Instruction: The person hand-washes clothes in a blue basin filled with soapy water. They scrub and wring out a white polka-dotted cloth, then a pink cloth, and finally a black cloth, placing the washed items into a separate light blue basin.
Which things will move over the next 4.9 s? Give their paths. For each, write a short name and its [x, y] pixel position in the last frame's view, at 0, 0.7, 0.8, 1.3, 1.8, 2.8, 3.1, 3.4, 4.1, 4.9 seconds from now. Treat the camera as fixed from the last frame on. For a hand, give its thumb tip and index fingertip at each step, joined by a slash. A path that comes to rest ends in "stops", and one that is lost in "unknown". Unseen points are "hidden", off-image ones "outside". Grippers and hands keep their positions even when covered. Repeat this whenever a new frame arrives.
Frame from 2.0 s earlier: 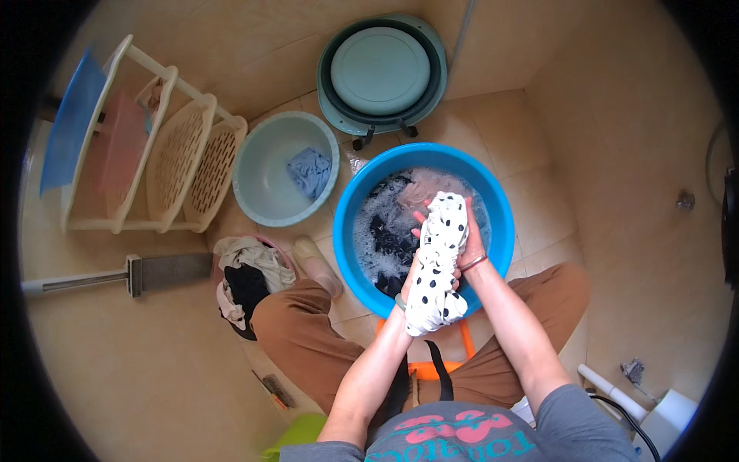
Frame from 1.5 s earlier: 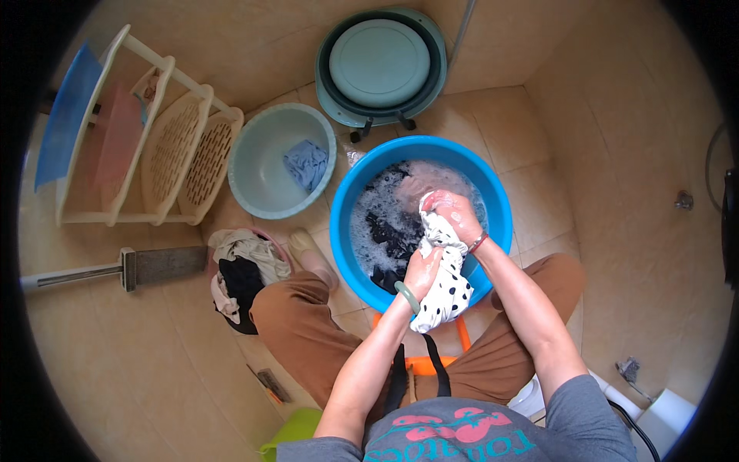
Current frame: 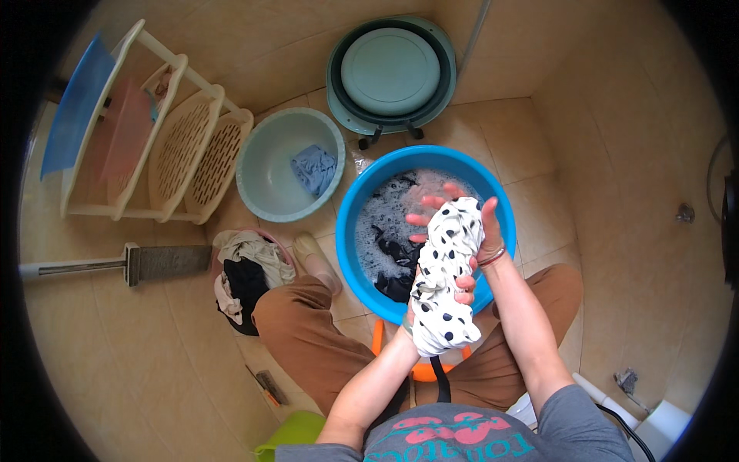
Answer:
white polka-dotted cloth: [446, 274] [448, 264] [447, 262] [446, 286] [450, 266] [443, 276] [430, 218] [425, 214] [423, 192] [503, 289]
left hand: [433, 259]/[472, 263] [472, 267]/[458, 238] [469, 269]/[453, 241] [462, 260]/[440, 239] [440, 244]/[479, 257] [460, 254]/[446, 235] [423, 204]/[446, 211] [408, 197]/[446, 196] [454, 218]/[440, 190] [486, 296]/[492, 277]
right hand: [492, 197]/[448, 193] [431, 213]/[420, 212] [429, 212]/[424, 219] [421, 208]/[427, 220] [501, 191]/[429, 173] [424, 204]/[424, 215] [432, 308]/[410, 279] [435, 292]/[426, 267] [471, 203]/[452, 200] [451, 267]/[435, 257]

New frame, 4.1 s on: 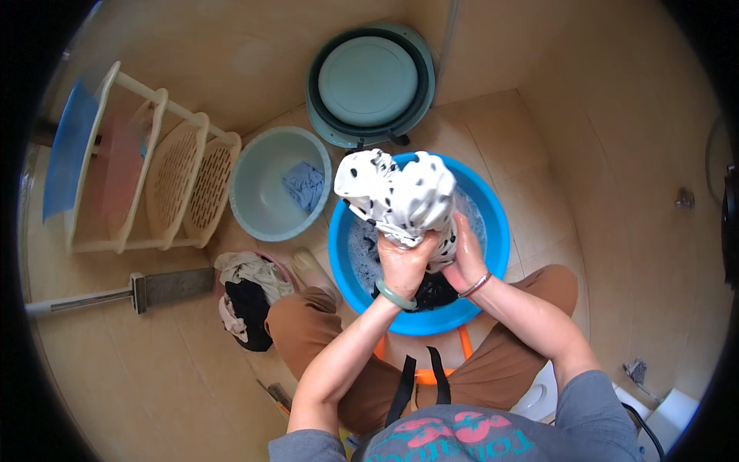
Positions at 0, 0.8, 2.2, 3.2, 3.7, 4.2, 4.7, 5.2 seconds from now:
white polka-dotted cloth: [404, 206] [491, 298] [423, 222] [298, 215] [280, 214] [276, 209] stops
pink cloth: [424, 200] [424, 200] [424, 200] [424, 200] [424, 200] [424, 200] [409, 194] [389, 184]
left hand: [434, 232]/[418, 205] [471, 307]/[474, 290] [377, 220]/[419, 209] [279, 216]/[282, 216] [263, 209]/[254, 207] [290, 185]/[279, 178] [402, 241]/[399, 216] [383, 203]/[402, 199]
right hand: [454, 212]/[435, 210] [435, 280]/[420, 271] [451, 203]/[431, 197] [298, 207]/[302, 201] [295, 209]/[302, 211] [392, 201]/[390, 189] [437, 229]/[429, 215] [399, 246]/[389, 238]

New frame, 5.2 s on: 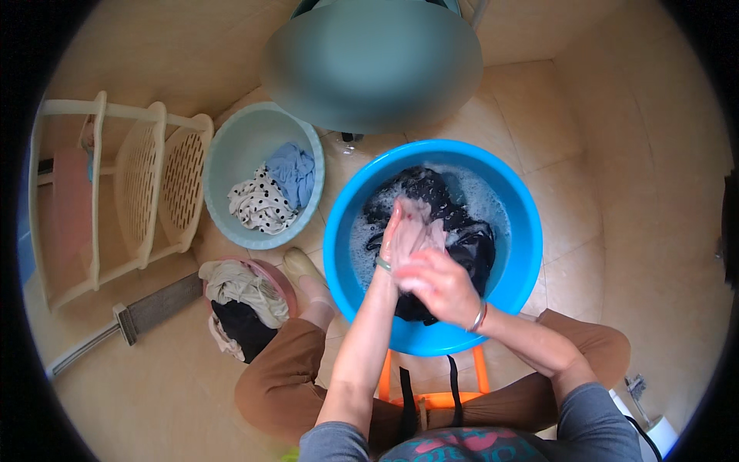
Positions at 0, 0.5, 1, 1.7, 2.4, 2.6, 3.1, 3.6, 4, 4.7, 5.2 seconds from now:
pink cloth: [416, 234] [418, 245] [434, 244] [423, 235] [414, 231] [415, 222] [406, 251] [400, 253] [415, 251] [406, 225] [414, 244]
left hand: [394, 206]/[419, 198] [403, 217]/[415, 224] [393, 232]/[407, 228] [378, 237]/[373, 231] [400, 245]/[395, 215] [400, 230]/[383, 214] [382, 241]/[396, 240] [385, 241]/[392, 246] [387, 235]/[396, 233] [388, 223]/[402, 221] [385, 226]/[407, 223]
right hand: [417, 279]/[404, 270] [383, 293]/[380, 273] [456, 212]/[452, 223] [464, 211]/[462, 206] [428, 227]/[425, 213] [420, 223]/[425, 203] [385, 318]/[380, 303] [381, 275]/[387, 270] [417, 223]/[425, 226] [420, 227]/[416, 220] [377, 310]/[376, 294]

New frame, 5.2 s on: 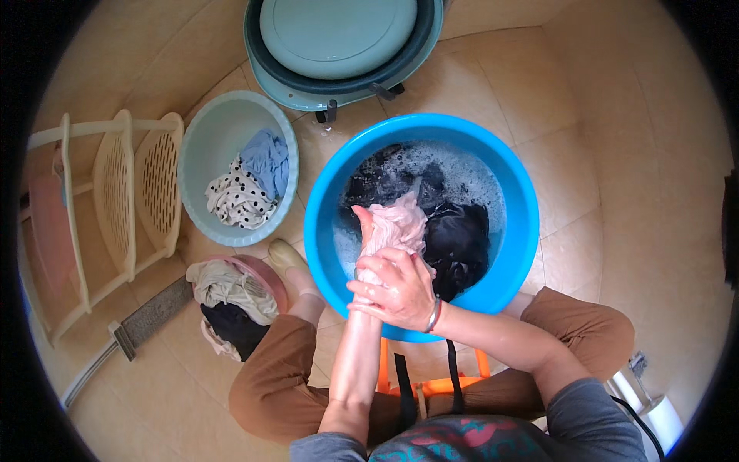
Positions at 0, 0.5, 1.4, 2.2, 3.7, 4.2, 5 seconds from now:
pink cloth: [395, 233] [375, 236] [389, 211] [392, 232] [446, 249] [451, 251] [449, 267]
left hand: [363, 214]/[387, 208] [365, 223]/[377, 222] [371, 210]/[371, 201] [375, 224]/[386, 216] [396, 251]/[368, 229] [366, 251]/[359, 227] [382, 253]/[417, 237]
right hand: [362, 307]/[359, 291] [369, 248]/[379, 247] [403, 210]/[402, 206] [364, 275]/[373, 273] [513, 205]/[482, 212] [532, 260]/[511, 213] [501, 270]/[491, 206]

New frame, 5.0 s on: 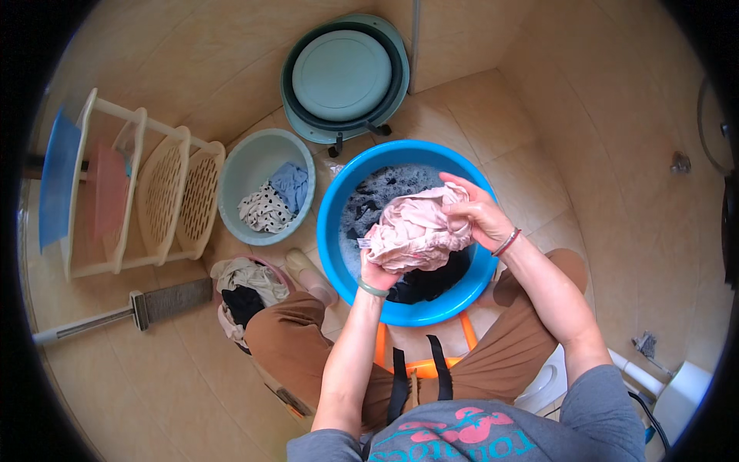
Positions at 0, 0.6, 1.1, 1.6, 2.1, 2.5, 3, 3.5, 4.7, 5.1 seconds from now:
pink cloth: [418, 229] [399, 225] [404, 226] [407, 230] [389, 237] [402, 223] [389, 230] [390, 235] [391, 235] [393, 225]
left hand: [372, 228]/[397, 218] [349, 217]/[385, 197] [385, 239]/[396, 219] [373, 226]/[397, 218] [387, 239]/[395, 219] [375, 239]/[379, 216] [385, 228]/[393, 210] [370, 222]/[392, 213] [364, 221]/[389, 208] [373, 226]/[379, 212]
right hand: [445, 210]/[438, 179] [439, 224]/[438, 222] [433, 194]/[433, 199] [440, 184]/[437, 179] [416, 235]/[416, 233] [444, 180]/[450, 184] [418, 232]/[421, 224] [405, 239]/[403, 238] [407, 235]/[402, 217] [424, 198]/[423, 199]

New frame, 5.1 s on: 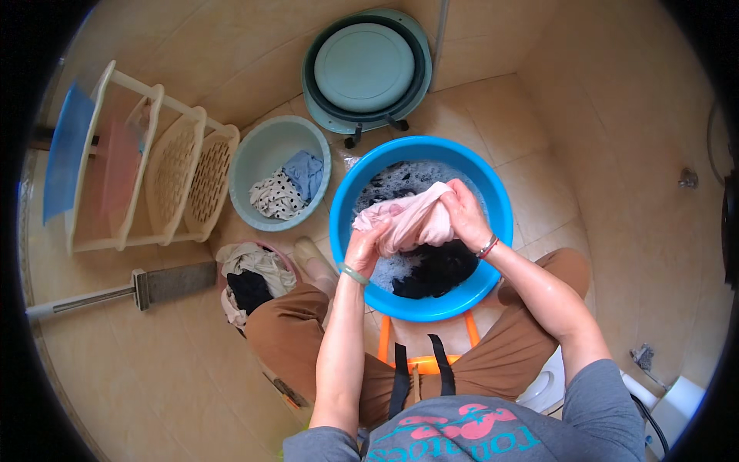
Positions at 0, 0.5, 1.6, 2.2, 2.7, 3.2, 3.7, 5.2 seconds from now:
pink cloth: [409, 218] [428, 212] [424, 199] [422, 215] [421, 212] [411, 227] [425, 234] [422, 243]
left hand: [390, 217]/[395, 204] [382, 214]/[396, 208] [395, 214]/[384, 209] [381, 219]/[378, 217] [397, 214]/[425, 207] [396, 225]/[410, 227] [452, 241]/[450, 261] [412, 232]/[422, 236]
right hand: [441, 193]/[440, 194] [460, 169]/[451, 171] [471, 173]/[472, 166] [446, 216]/[436, 209] [408, 260]/[401, 247] [404, 266]/[408, 266] [437, 205]/[434, 200] [427, 226]/[428, 230]

